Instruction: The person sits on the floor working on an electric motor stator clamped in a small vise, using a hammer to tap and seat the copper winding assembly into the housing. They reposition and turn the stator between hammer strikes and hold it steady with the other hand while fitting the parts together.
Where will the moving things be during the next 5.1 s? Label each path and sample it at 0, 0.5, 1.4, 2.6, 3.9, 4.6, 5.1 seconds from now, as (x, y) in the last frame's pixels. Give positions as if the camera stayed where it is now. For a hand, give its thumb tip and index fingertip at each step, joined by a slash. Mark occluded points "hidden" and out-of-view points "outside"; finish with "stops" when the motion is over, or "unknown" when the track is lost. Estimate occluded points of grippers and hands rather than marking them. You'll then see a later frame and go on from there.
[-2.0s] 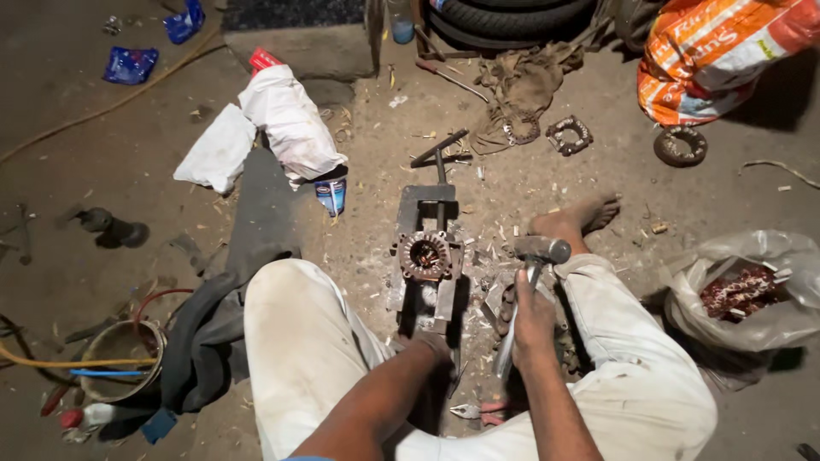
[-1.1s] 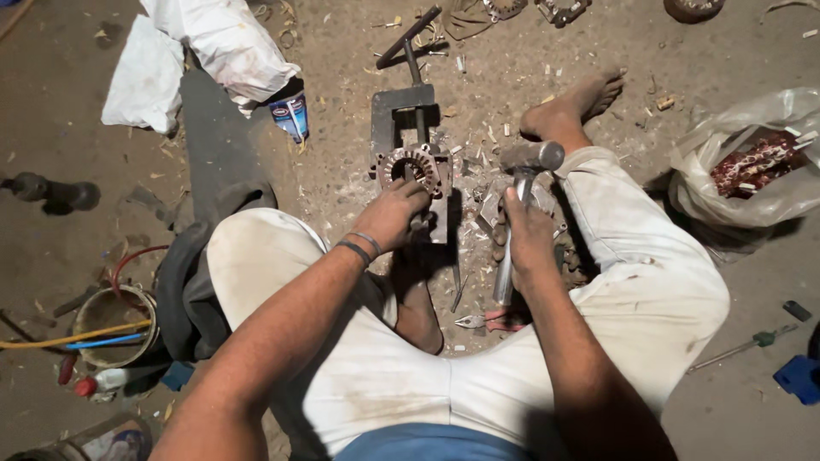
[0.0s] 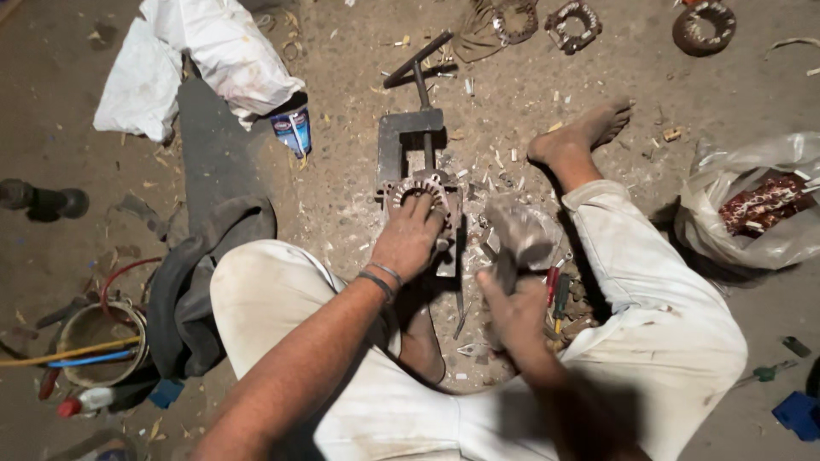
steel-handled hammer: (512, 254) (469, 288) (448, 254) (479, 265) (467, 249) (508, 251) (504, 266)
steel chisel punch: (439, 243) hidden hidden (429, 208) hidden (434, 207) (432, 208)
left hand: (431, 235)/(438, 215) (433, 227)/(431, 204) (422, 219)/(429, 191) (425, 218)/(431, 190) (429, 218)/(432, 197) stops
right hand: (480, 274)/(486, 281) (444, 294)/(450, 279) (437, 270)/(449, 260) (453, 269)/(460, 259) (455, 263)/(460, 270) (474, 262)/(474, 282) (469, 263)/(465, 270)

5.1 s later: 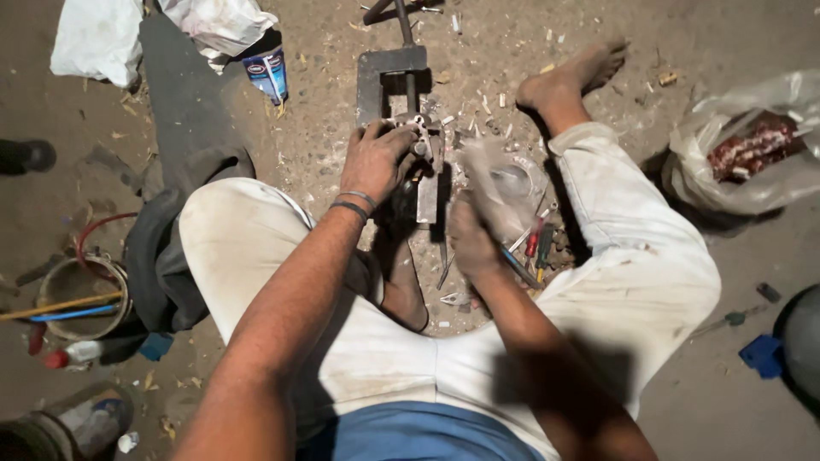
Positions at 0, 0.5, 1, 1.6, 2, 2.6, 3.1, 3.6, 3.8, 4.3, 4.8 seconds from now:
steel-handled hammer: (491, 205) (445, 183) (451, 190) (503, 168) (496, 169) (494, 164) (492, 163) (491, 164) (492, 165) (494, 165) (486, 168)
motor stator with copper windings: (404, 143) (402, 144) (400, 145) (397, 153) (397, 153) (404, 166) (406, 148) stops
steel chisel punch: (419, 149) (418, 151) (418, 154) (339, 120) (328, 116) (385, 153) (356, 107) (374, 102) (368, 101) (359, 100) (369, 95)
left hand: (413, 159)/(412, 137) (413, 157)/(410, 138) (409, 165)/(411, 145) (325, 96)/(333, 104) (346, 109)/(337, 115) (379, 164)/(377, 144) (375, 112)/(362, 114) (396, 103)/(396, 106) (383, 90)/(391, 98) (358, 73)/(370, 79) (390, 101)/(382, 99)
right hand: (454, 201)/(452, 211) (441, 195)/(445, 222) (434, 196)/(443, 222) (486, 174)/(480, 195) (478, 175)/(472, 195) (476, 170)/(471, 193) (477, 170)/(469, 192) (476, 171)/(470, 193) (476, 172)/(470, 193) (478, 172)/(470, 192) (471, 174)/(467, 197)

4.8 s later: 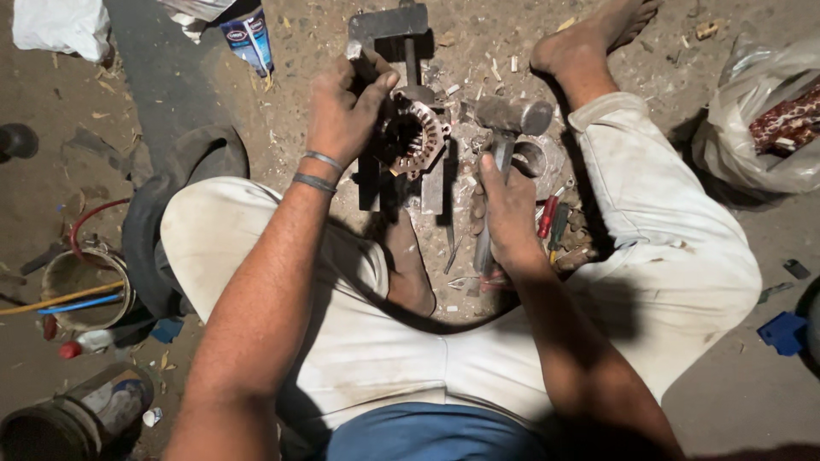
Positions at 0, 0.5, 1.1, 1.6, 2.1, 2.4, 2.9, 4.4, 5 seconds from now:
steel-handled hammer: (504, 151) (509, 149) (514, 145) (520, 151) (512, 188) (433, 205) (440, 191) (472, 168) (522, 155)
motor stator with copper windings: (413, 136) (413, 136) (413, 136) (415, 132) (408, 126) (404, 123) (412, 119) (408, 122) (415, 126)
steel chisel punch: (366, 70) (363, 72) (378, 135) (399, 165) (414, 162) hidden hidden (396, 132) (375, 122)
left hand: (391, 77)/(383, 75) (390, 74)/(389, 75) (399, 142)/(389, 127) (393, 168)/(408, 141) (401, 170)/(421, 143) (407, 159)/(418, 133) (411, 150)/(421, 123) (394, 141)/(399, 116) (379, 136)/(388, 112)
right hand: (486, 159)/(481, 184) (490, 156)/(482, 178) (498, 153)/(491, 178) (494, 163)/(493, 187) (470, 211)/(485, 191) (441, 236)/(452, 225) (443, 228)/(451, 209) (450, 195)/(468, 213) (489, 173)/(506, 206)

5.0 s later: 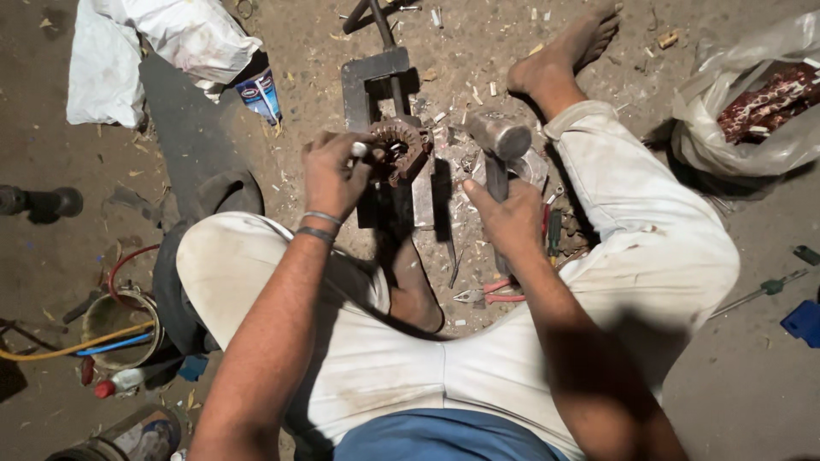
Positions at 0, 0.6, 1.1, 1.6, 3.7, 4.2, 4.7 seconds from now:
steel-handled hammer: (496, 166) (423, 200) (445, 188) (448, 180) (487, 158) stops
steel chisel punch: (363, 151) (382, 151) (396, 150) (394, 145) hidden hidden hidden
left hand: (367, 163)/(373, 141) (386, 165)/(399, 147) (393, 161)/(391, 139) (389, 161)/(389, 137) unknown
right hand: (468, 185)/(487, 214) (425, 226)/(439, 222) (426, 212)/(437, 215) (417, 200)/(431, 204) (461, 179)/(473, 192) stops

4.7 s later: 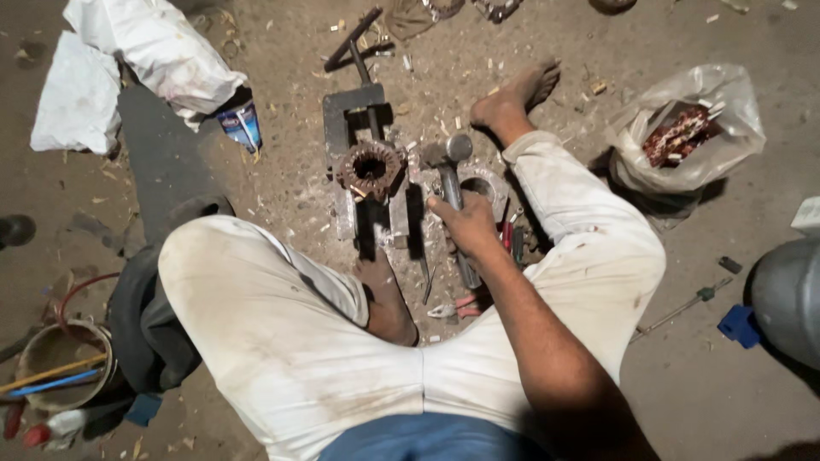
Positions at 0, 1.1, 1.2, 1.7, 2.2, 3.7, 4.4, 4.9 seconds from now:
steel-handled hammer: (451, 182) (461, 170) (461, 171) (467, 174) (457, 178) (434, 217) (436, 252) (472, 272)
motor stator with copper windings: (372, 170) (372, 168) (372, 171) (374, 185) (374, 185) (356, 197) (371, 182) (424, 184)
steel chisel punch: hidden (306, 218) (299, 213) (317, 150) (293, 156) (298, 187) (341, 239) (416, 269)
left hand: outside (386, 201)/(345, 152) (377, 209)/(357, 150) (344, 162)/(332, 138) (329, 148)/(337, 151) (324, 177)/(321, 193) (327, 146)/(331, 166) (400, 170)/(406, 185)
right hand: (430, 201)/(444, 214) (437, 191)/(446, 200) (437, 191)/(447, 201) (443, 193)/(452, 203) (435, 197)/(443, 206) (436, 239)/(448, 237) (436, 244)/(450, 230) (443, 190)/(447, 188)

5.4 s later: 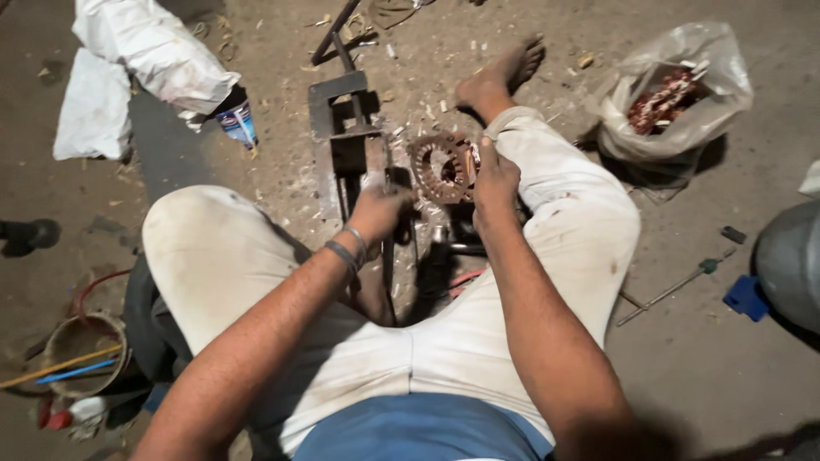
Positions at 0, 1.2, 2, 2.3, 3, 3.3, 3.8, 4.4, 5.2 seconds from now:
motor stator with copper windings: (446, 169) (431, 183) (354, 163) (347, 172) (350, 176) (349, 173) (356, 174) (352, 169) (336, 150)
steel chisel punch: (405, 220) hidden (436, 219) (436, 219) (436, 219) (436, 219) (436, 219) (436, 219) (448, 200)
left hand: (413, 197)/(416, 202) (419, 139)/(409, 156) (319, 128)/(334, 154) (320, 135)/(328, 149) (337, 167)/(318, 182) (347, 176)/(316, 157) (359, 206)/(332, 145) (359, 207)/(337, 147) (388, 140)/(386, 134)
right hand: (486, 140)/(468, 153) (461, 157)/(443, 157) (425, 162)/(422, 178) (379, 198)/(388, 184) (372, 233)/(382, 222) (389, 281)/(395, 271) (415, 256)/(425, 256) (405, 290)/(410, 282) (443, 213)/(462, 206)

